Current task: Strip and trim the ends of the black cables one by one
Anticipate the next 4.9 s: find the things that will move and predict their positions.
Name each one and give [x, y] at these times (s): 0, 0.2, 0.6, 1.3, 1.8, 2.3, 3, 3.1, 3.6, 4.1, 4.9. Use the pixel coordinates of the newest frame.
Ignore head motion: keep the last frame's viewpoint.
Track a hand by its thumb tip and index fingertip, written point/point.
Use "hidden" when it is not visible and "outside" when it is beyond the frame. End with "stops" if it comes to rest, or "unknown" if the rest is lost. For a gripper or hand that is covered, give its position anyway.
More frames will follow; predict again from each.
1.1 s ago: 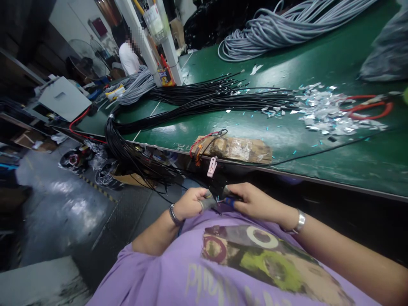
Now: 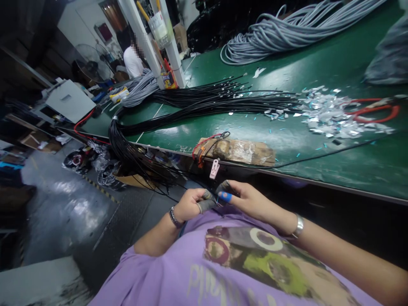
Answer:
left hand: [222, 206]/[211, 207] [223, 212]/[209, 211] [221, 211]/[212, 210] [220, 209]/[213, 210] [221, 209]/[214, 209] [216, 207]/[212, 210] [222, 198]/[213, 201] [219, 200]/[212, 202] [219, 196]/[209, 200] [224, 205]/[211, 205] [211, 194]/[204, 199]
right hand: [215, 196]/[221, 199] [213, 201]/[221, 205] [217, 202]/[224, 205] [213, 204]/[224, 207] [217, 204]/[222, 207] [231, 209]/[228, 212] [228, 199]/[233, 199] [231, 199]/[234, 200] [237, 189]/[244, 196] [224, 206]/[233, 210] [238, 185]/[252, 194]

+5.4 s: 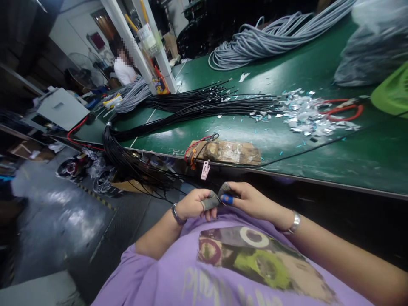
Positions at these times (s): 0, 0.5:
right hand: [217, 197]/[224, 200] [217, 183]/[223, 192]

